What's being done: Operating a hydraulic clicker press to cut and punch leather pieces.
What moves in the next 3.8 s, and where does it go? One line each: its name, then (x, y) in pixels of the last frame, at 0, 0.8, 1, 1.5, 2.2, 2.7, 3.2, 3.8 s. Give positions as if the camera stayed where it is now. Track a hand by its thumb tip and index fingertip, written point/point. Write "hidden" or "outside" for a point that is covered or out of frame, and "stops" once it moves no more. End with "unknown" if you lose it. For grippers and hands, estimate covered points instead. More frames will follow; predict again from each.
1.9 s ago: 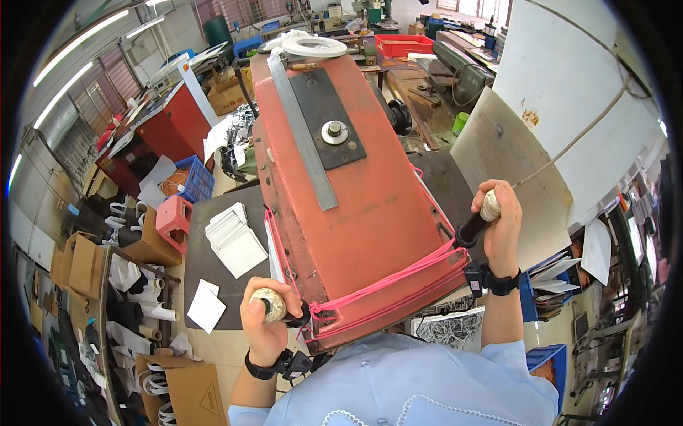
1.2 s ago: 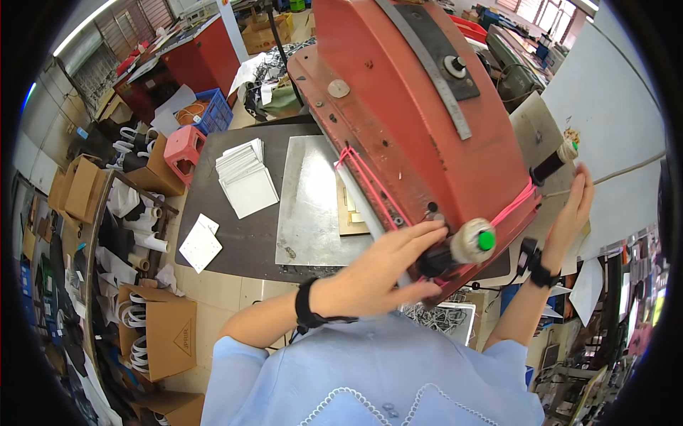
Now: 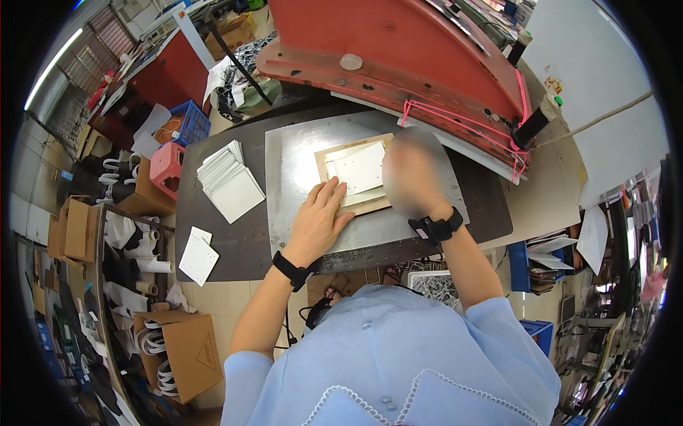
white and black punched leather piece: (359, 170) (355, 194) (343, 193) (334, 211) (328, 221) (332, 221) (329, 221) (344, 239)
left hand: (350, 214)/(342, 187) (331, 210)/(347, 192) (334, 211)/(346, 197) (331, 233)/(350, 207) (336, 256)/(350, 229) (340, 251)/(352, 229) (336, 247)/(347, 227) (353, 254)/(352, 238)
right hand: (389, 161)/(393, 161) (393, 206)/(387, 187) (396, 206)/(396, 179) (390, 227)/(383, 211) (390, 231)/(383, 219) (391, 232)/(385, 220) (387, 229)/(382, 217) (385, 238)/(386, 227)

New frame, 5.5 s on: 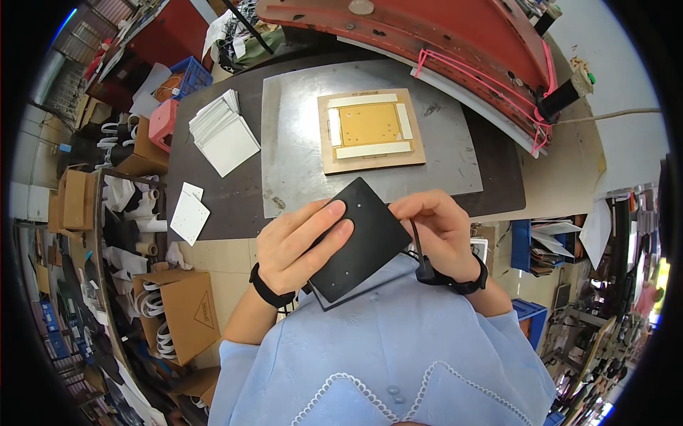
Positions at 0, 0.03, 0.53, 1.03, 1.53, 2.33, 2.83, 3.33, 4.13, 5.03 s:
white and black punched leather piece: (354, 241) (354, 240) (379, 216) (312, 192) (364, 217) (298, 211) (280, 212) (324, 185) (329, 219) (294, 217)
thin leather trim strip: (417, 247) (415, 245) (437, 244) (398, 260) hidden hidden hidden hidden hidden hidden
wooden-handled awl: hidden hidden hidden hidden hidden hidden outside outside (370, 192) (388, 171)
left hand: (334, 236)/(347, 224) (333, 236)/(346, 223) (353, 278)/(349, 199) (284, 179)/(287, 162) (351, 194)/(352, 182) (284, 194)/(290, 187) (264, 202)/(260, 195) (305, 174)/(303, 153) (319, 203)/(318, 174) (297, 185)/(322, 166)
right hand: (410, 225)/(403, 210) (411, 223)/(403, 209) (410, 207)/(410, 197) (424, 227)/(412, 217) (495, 251)/(501, 235) outside outside outside (342, 199)/(342, 185) (361, 167)/(355, 150)

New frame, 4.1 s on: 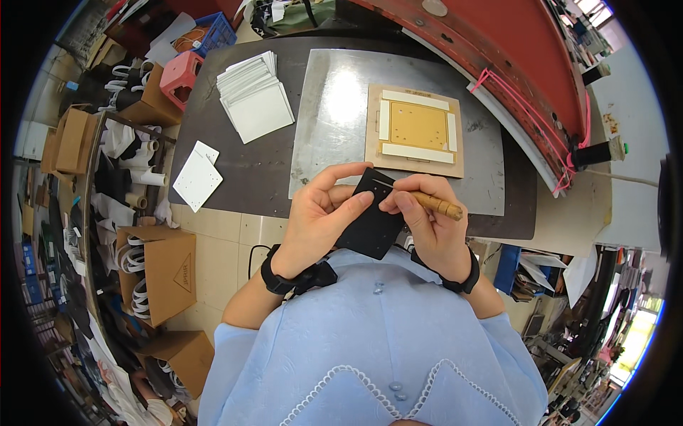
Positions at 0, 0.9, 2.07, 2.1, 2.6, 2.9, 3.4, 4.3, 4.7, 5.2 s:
white and black punched leather piece: (371, 216) (333, 207) (323, 196) (325, 198) (314, 180) (199, 175) (197, 173) (191, 177) stops
wooden-handled awl: (425, 200) (448, 184) (434, 177) (424, 180) (415, 175) (514, 111) outside hidden hidden hidden
wooden cutting die with yellow pad: (417, 127) (417, 127) (417, 127) (417, 127) (417, 127) (417, 127) (417, 127) (417, 127) (417, 127) (362, 152)
left hand: (365, 198)/(367, 166) (346, 174)/(372, 159) (331, 177)/(369, 180) (334, 179)/(371, 183) (276, 181)/(276, 167) (180, 185)/(175, 178) (209, 188)/(181, 163) (255, 154)/(249, 136) (368, 151)/(355, 134) (294, 173)/(287, 144)
right hand: (395, 201)/(396, 185) (422, 173)/(420, 154) (394, 185)/(404, 162) (385, 184)/(395, 162) (389, 168)/(380, 163) (499, 99)/(497, 99) outside unknown

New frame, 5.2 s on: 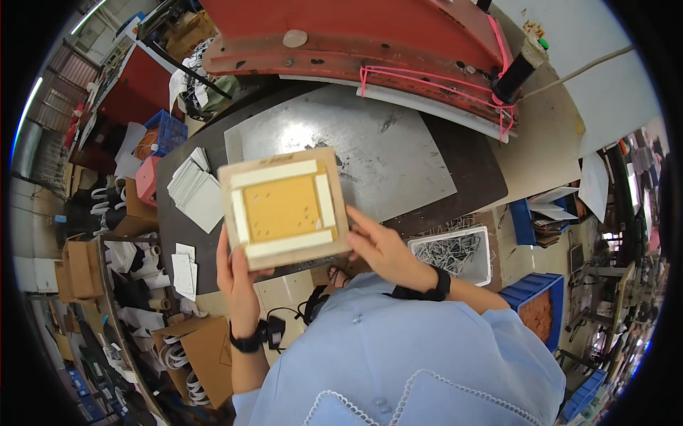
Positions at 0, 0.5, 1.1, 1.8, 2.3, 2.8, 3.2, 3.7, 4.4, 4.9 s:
wooden cutting die with yellow pad: (283, 209) (302, 250) (316, 249) (331, 218) (328, 233) (316, 232) (311, 191) (365, 255) (328, 244) (327, 244)
left hand: (239, 249)/(229, 227) (275, 295)/(264, 278) (285, 288)/(275, 270) (289, 258)/(290, 233) (287, 272)/(288, 247) (274, 271)/(275, 244) (265, 233)/(269, 208) (309, 285)/(316, 258) (301, 292)/(296, 284) (297, 286)/(294, 281)
right hand: (351, 237)/(344, 204) (362, 267)/(356, 235) (377, 265)/(372, 236) (395, 223)/(391, 201) (396, 239)/(386, 224) (382, 237)/(376, 214) (381, 184)/(375, 167) (437, 273)/(429, 258) (390, 261)/(398, 259) (389, 258)/(398, 255)

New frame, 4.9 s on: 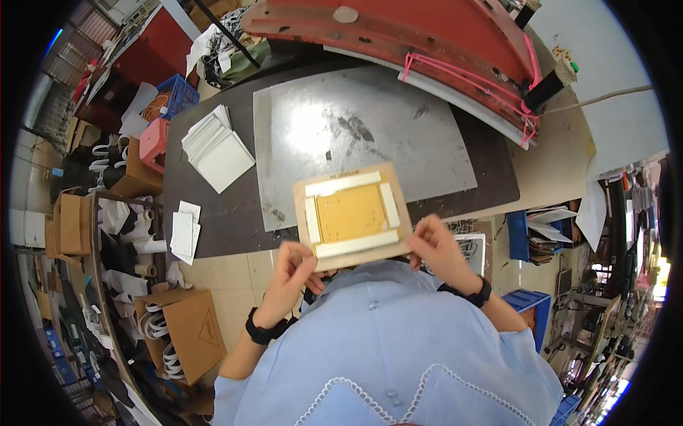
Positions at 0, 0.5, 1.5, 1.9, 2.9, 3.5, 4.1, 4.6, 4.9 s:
wooden cutting die with yellow pad: (351, 215) (345, 137) (346, 137) (345, 138) (361, 211) (354, 223) (349, 123) (359, 235) (349, 146)
left hand: (312, 256)/(309, 250) (291, 142)/(272, 114) (315, 147)/(283, 113) (300, 145)/(281, 112) (308, 251)/(313, 245) (318, 265)/(324, 260) (299, 161)/(311, 166) (300, 285)/(317, 289) (300, 178)/(316, 186)
right hand: (409, 238)/(417, 237) (401, 130)/(406, 101) (383, 135)/(411, 100) (389, 130)/(406, 106) (414, 233)/(411, 219) (408, 241)/(399, 244) (410, 132)/(398, 135) (432, 247)/(420, 251) (414, 151)/(399, 160)

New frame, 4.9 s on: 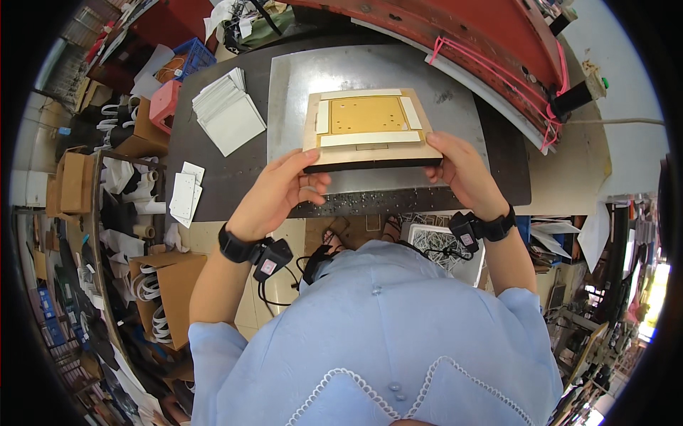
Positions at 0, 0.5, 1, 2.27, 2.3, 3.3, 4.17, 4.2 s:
red press swing arm: (450, 18) (450, 18) (450, 18) (450, 18) (450, 18) (450, 18) (450, 18) (444, 5)
plain white leather piece: (235, 126) (235, 126) (227, 129) (374, 109) stops
left hand: (311, 149)/(326, 159) (315, 149)/(304, 139) (224, 135)/(208, 139) (338, 132)/(339, 111) (339, 132)/(339, 111) (344, 131)/(348, 105) (295, 157)/(295, 135) (299, 163)/(301, 141)
right hand: (434, 136)/(416, 144) (431, 137)/(438, 115) (414, 167)/(420, 135) (400, 107)/(402, 109) (400, 106)/(402, 108) (404, 116)/(400, 108) (580, 87)/(589, 87) (576, 81)/(578, 77)

